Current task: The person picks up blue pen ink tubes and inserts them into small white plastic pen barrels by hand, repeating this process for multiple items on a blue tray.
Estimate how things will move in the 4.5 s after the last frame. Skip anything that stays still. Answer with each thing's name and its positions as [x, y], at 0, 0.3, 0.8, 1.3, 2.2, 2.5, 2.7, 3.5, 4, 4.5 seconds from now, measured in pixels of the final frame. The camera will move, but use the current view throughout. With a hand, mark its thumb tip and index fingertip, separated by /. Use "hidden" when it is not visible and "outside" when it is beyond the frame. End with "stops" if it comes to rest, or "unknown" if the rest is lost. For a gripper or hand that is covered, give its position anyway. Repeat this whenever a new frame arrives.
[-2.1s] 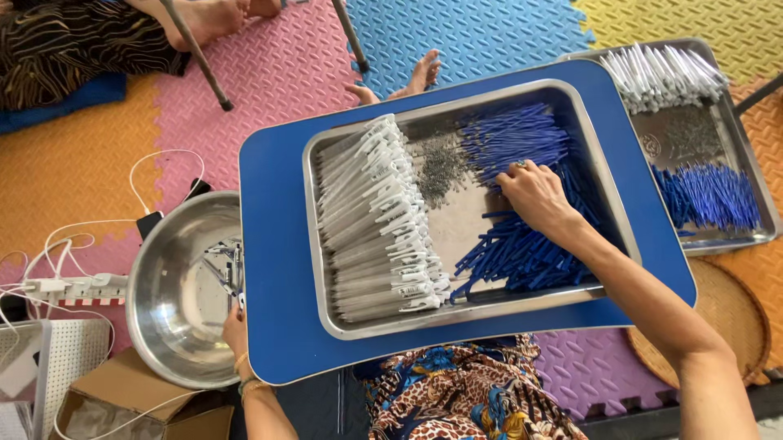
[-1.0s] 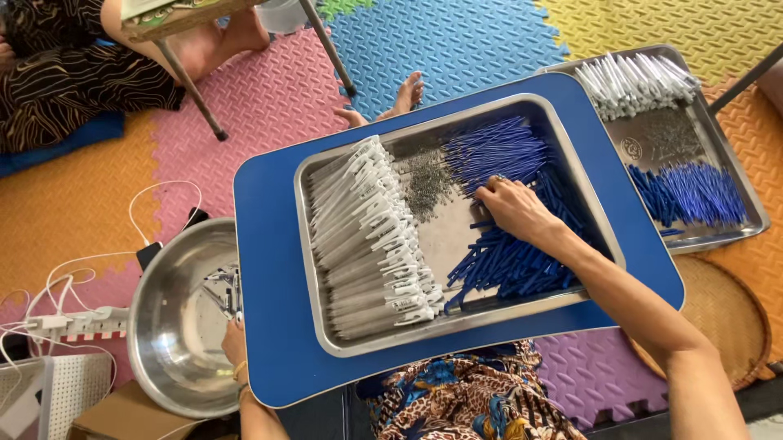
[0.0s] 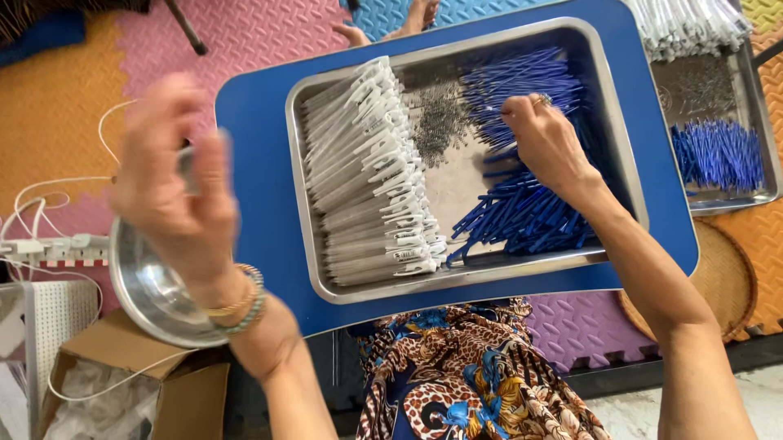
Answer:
thin blue ink tube: hidden hidden hidden [470, 111] [488, 112] [480, 113] [453, 120] [446, 130] stops
small metal spring: hidden hidden hidden hidden hidden [446, 122] [417, 111] [426, 121] [431, 122] hidden
left hand: [203, 124]/[197, 94] [351, 193]/[348, 157] [426, 148]/[433, 126] [434, 140]/[436, 113] [455, 142]/[447, 115] [441, 123]/[445, 114] [405, 109]/[412, 102] [413, 113]/[418, 103] [419, 116]/[426, 107] [441, 132]/[441, 114]
right hand: [510, 118]/[512, 113] [470, 130]/[479, 118] [460, 136]/[460, 126] [461, 118]/[468, 114] [468, 117]/[464, 119] [461, 126]/[456, 118] [462, 131]/[451, 110] [456, 135]/[451, 123] stops

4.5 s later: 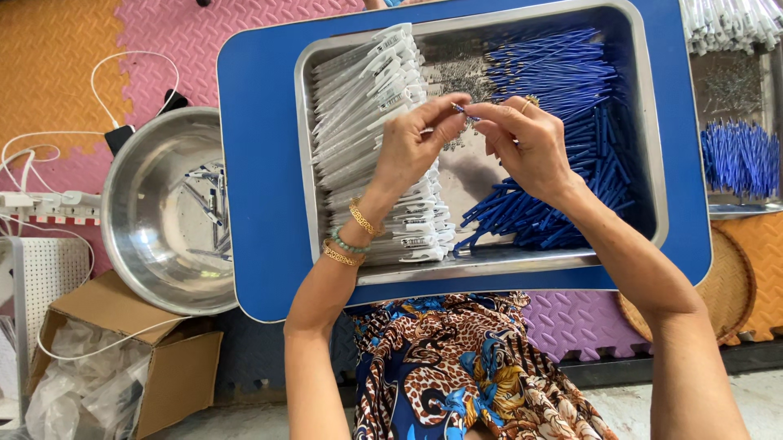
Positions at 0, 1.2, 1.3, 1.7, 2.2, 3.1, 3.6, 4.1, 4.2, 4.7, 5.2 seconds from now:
thin blue ink tube: [467, 114] [445, 152] [444, 153] hidden hidden hidden hidden hidden hidden hidden hidden
white plastic pen barrel: hidden [407, 163] [410, 163] [430, 202] [435, 228] [423, 219] [430, 226] [434, 232] [436, 233] [436, 242] [440, 248]
dark blue pen plunger: hidden hidden hidden hidden hidden [490, 156] [471, 192] [469, 194] [468, 194] [462, 209] [458, 231]
left hand: [463, 117]/[465, 97] [408, 167]/[414, 155] [412, 166]/[420, 149] [430, 205]/[447, 185] [425, 233]/[441, 209] [414, 225]/[427, 194] [424, 231]/[438, 204] [428, 238]/[443, 211] [427, 241]/[443, 213] [429, 251]/[442, 215] [428, 257]/[445, 224]
right hand: [481, 120]/[470, 108] [462, 144]/[463, 155] [478, 124]/[465, 145] [476, 166]/[478, 187] [535, 158]/[516, 135] [496, 168]/[494, 148] [472, 209]/[457, 168] [470, 191]/[487, 165] [469, 190]/[486, 164] [461, 201]/[465, 182] [459, 222]/[468, 198]

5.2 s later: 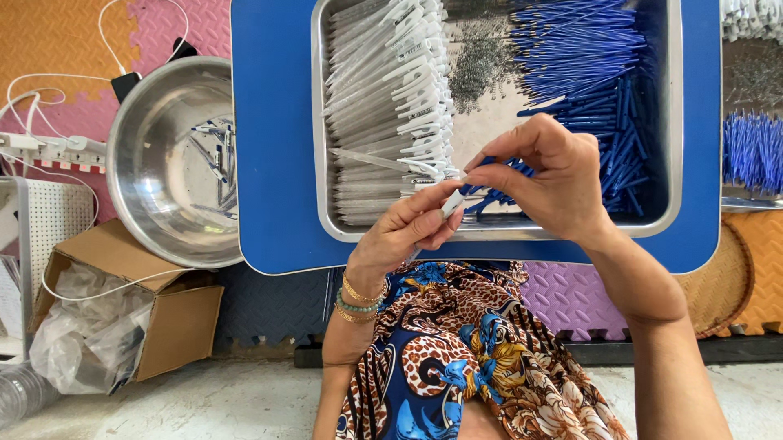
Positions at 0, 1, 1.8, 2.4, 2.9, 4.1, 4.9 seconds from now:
white plastic pen barrel: [448, 208] [386, 191] hidden hidden hidden hidden hidden
left hand: [435, 217]/[455, 184] [381, 200]/[414, 184] [229, 177]/[208, 157] [451, 216]/[456, 195] [438, 206]/[440, 194] [432, 206]/[433, 195] [496, 126]/[494, 101]
right hand: [472, 175]/[484, 151] [539, 131]/[528, 94] [516, 106]/[520, 92] [525, 77]/[535, 54] [537, 59]/[542, 55] [514, 60]/[532, 63] [507, 101]/[507, 113]

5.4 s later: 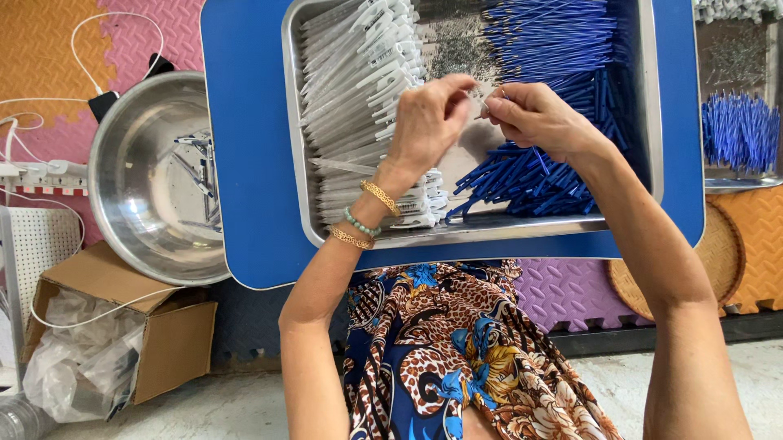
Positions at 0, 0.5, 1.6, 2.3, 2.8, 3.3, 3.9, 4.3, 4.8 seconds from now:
thin blue ink tube: [537, 155] [520, 134] [478, 121] [472, 123] [466, 121] [388, 181] [376, 195] [376, 173] [410, 168]
small metal spring: [471, 94] [475, 97] [466, 112] [460, 114] [437, 99] [384, 133] [326, 171] [322, 161] [369, 158]
left hand: [465, 98]/[474, 84] [474, 100]/[475, 85] [459, 100]/[460, 75] [457, 107]/[457, 88] [448, 104]/[449, 94] [344, 153]/[345, 137] [335, 177]/[334, 163] [329, 163]/[326, 156] [385, 157]/[375, 143]
right hand: [488, 102]/[498, 124] [492, 107]/[476, 103] [477, 134]/[476, 132] [467, 137]/[482, 126] [478, 148]/[482, 131] [537, 100]/[536, 97] [526, 103]/[528, 92] [512, 110]/[512, 92] [449, 181]/[441, 175]

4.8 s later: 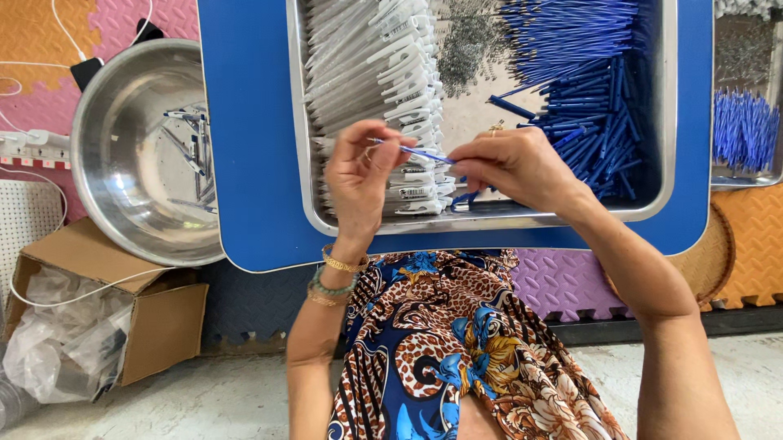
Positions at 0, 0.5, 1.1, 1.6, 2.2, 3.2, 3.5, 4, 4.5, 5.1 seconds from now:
thin blue ink tube: [418, 153] [469, 163] [471, 163] [471, 165] hidden hidden hidden hidden hidden hidden
white plastic pen barrel: hidden [391, 151] [391, 151] [391, 154] [412, 137] [453, 148] [459, 164] [460, 173] [463, 168] [450, 153]
dark blue pen plunger: [513, 108] [513, 108] [513, 108] [513, 108] hidden [508, 123] [503, 144] [516, 130] [506, 120] hidden
small metal spring: [377, 141] [439, 161] [442, 161] [442, 165] hidden hidden hidden hidden hidden hidden
left hand: [394, 140]/[383, 124] [388, 162]/[389, 142] [386, 161]/[387, 147] [387, 162]/[386, 149] [419, 159]/[410, 132] [453, 167]/[460, 134] [455, 178]/[470, 146] [447, 184]/[468, 157] [452, 179]/[480, 157] [438, 165]/[462, 141]
right hand: [459, 168]/[450, 161] [507, 165]/[500, 161] [510, 165]/[503, 161] [510, 167]/[501, 164] [505, 82]/[496, 66] [541, 124]/[524, 108] [536, 138]/[512, 129] [505, 132]/[522, 111] [485, 123]/[525, 95] [475, 147]/[466, 113]

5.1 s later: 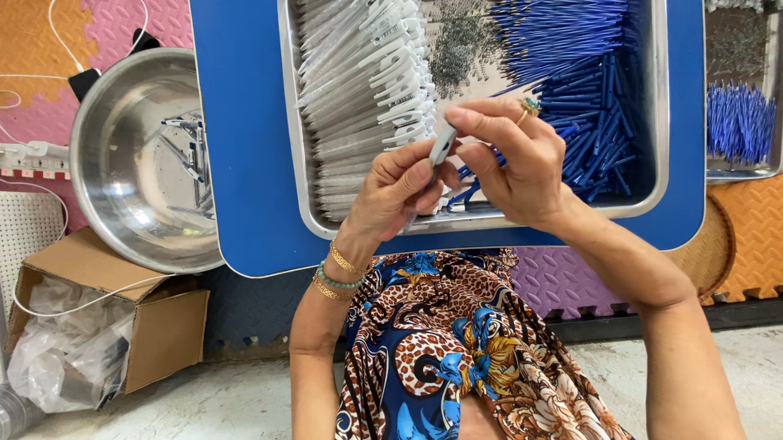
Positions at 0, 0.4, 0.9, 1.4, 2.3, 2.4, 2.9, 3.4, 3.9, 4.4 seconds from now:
white plastic pen barrel: [438, 152] [451, 160] [448, 170] [447, 171] [449, 153] [449, 149] [444, 164] [440, 162] [458, 156] [444, 161]
left hand: [428, 164]/[451, 139] [437, 171]/[471, 155] [440, 177]/[466, 158] [440, 177]/[467, 156] [443, 160]/[466, 146] [439, 156]/[460, 133] [426, 180]/[447, 163] [423, 173]/[446, 156] [441, 161]/[465, 151] [437, 149]/[466, 148]
right hand: [461, 145]/[451, 111] [474, 121]/[474, 119] [463, 132]/[478, 131] [457, 133]/[476, 131] [478, 122]/[479, 119] [470, 123]/[469, 112] [472, 128]/[473, 130] [467, 134]/[473, 126] [475, 124]/[477, 116] [487, 101]/[481, 96]

